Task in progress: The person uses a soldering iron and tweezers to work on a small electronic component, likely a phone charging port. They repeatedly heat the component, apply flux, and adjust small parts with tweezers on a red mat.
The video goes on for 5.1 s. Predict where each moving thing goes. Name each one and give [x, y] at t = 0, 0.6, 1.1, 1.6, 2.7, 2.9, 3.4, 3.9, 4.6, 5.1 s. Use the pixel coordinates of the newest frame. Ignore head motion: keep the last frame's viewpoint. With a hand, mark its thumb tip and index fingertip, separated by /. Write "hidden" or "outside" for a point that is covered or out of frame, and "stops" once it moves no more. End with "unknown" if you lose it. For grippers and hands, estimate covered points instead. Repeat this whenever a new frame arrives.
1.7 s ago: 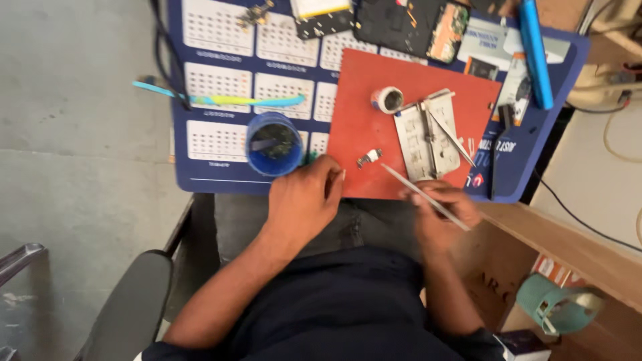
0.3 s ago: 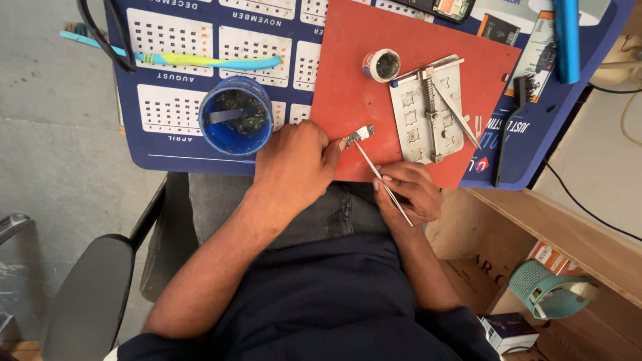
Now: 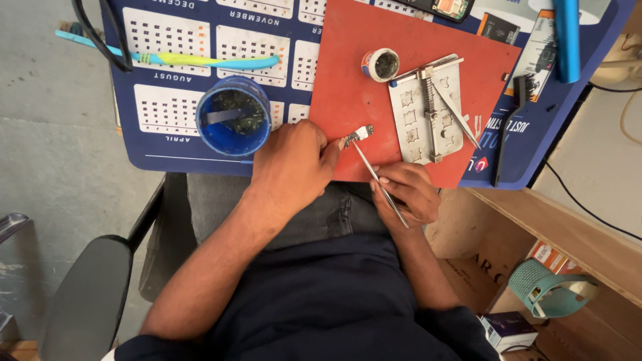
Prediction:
flat silver tweezers: [381, 185] [375, 187] [375, 187] [376, 186] [381, 184] [417, 181] [422, 82] [432, 163] [393, 77] [412, 99]
left hand: [340, 141]/[319, 170] [338, 141]/[320, 172] [337, 140]/[321, 171] [337, 140]/[319, 172] [338, 140]/[318, 173] [340, 136]/[322, 164] [314, 140]/[310, 122] [316, 129]/[314, 107] [309, 134]/[310, 113] [311, 134]/[312, 113]
right hand: [371, 176]/[384, 182] [365, 177]/[377, 183] [365, 174]/[374, 181] [366, 175]/[377, 182] [373, 179]/[380, 185] [412, 175]/[416, 183] [418, 117]/[430, 81] [422, 164]/[433, 157] [377, 105]/[387, 87] unknown

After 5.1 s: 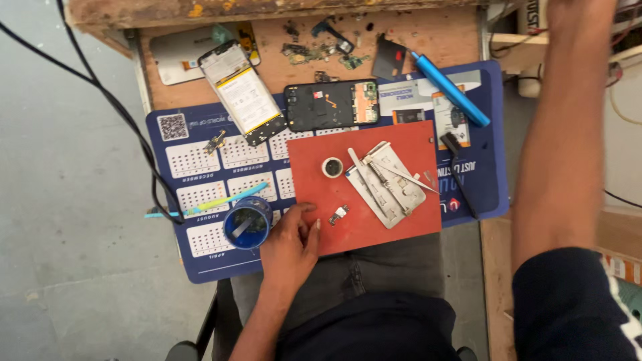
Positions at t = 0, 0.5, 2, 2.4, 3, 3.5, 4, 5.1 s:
blue-handled soldering iron: hidden [549, 185] [395, 256] stops
left hand: [317, 223]/[312, 207] [327, 231]/[320, 236] [337, 228]/[333, 256] stops

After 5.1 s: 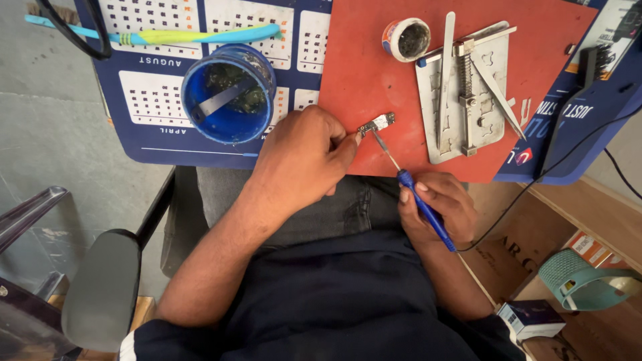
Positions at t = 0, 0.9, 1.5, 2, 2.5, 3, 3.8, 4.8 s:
right hand: [402, 183]/[422, 188] [409, 184]/[429, 187] [401, 184]/[418, 188] [400, 185]/[420, 190] [400, 185]/[417, 190] [418, 187]/[435, 191] [405, 184]/[422, 187] [399, 187]/[419, 192]

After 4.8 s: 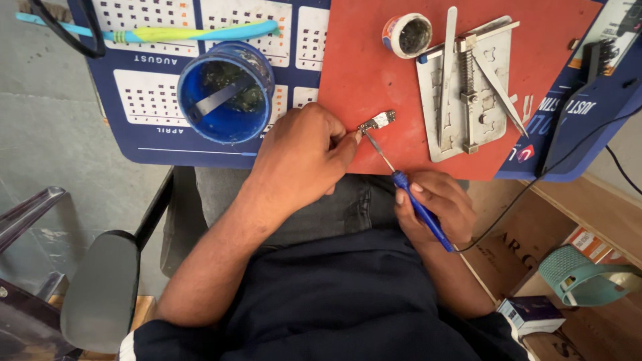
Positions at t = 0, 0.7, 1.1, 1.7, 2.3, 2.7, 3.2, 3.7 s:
small charging port board with white label: [377, 121] [376, 121] [374, 118] [395, 148] [497, 284] [478, 254] [478, 258] [474, 260]
blue-handled soldering iron: [407, 190] [445, 183] [470, 178] [498, 188] [610, 257] [570, 234] [561, 233] [558, 224]
left hand: [356, 134]/[332, 169] [352, 136]/[330, 169] [361, 125]/[352, 120] [398, 149]/[397, 128] [487, 258]/[450, 268] [475, 248]/[453, 255] [465, 265]/[459, 261] [460, 266]/[439, 265]
right hand: [400, 185]/[420, 190] [439, 183]/[456, 181] [467, 181]/[481, 177] [495, 195]/[508, 181] [514, 283]/[598, 290] [533, 275]/[552, 266] [506, 268]/[554, 268] [515, 271]/[548, 261]

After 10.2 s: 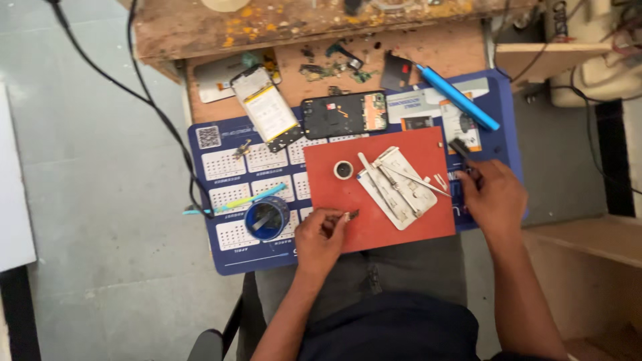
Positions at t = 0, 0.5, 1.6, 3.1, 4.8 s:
small charging port board with white label: [350, 216] [355, 217] [365, 218] [353, 219] [367, 228]
black cleaning brush: [471, 170] [456, 179] [424, 179] stops
clear plastic bottle with white cap: hidden hidden outside [393, 269] hidden
left hand: [346, 216]/[339, 215] [348, 222]/[347, 212] [358, 222]/[358, 214] [348, 232]/[345, 220] [363, 233]/[359, 226]
right hand: [460, 173]/[472, 165] [442, 181]/[449, 169] outside [370, 262]/[372, 218] [375, 29]/outside

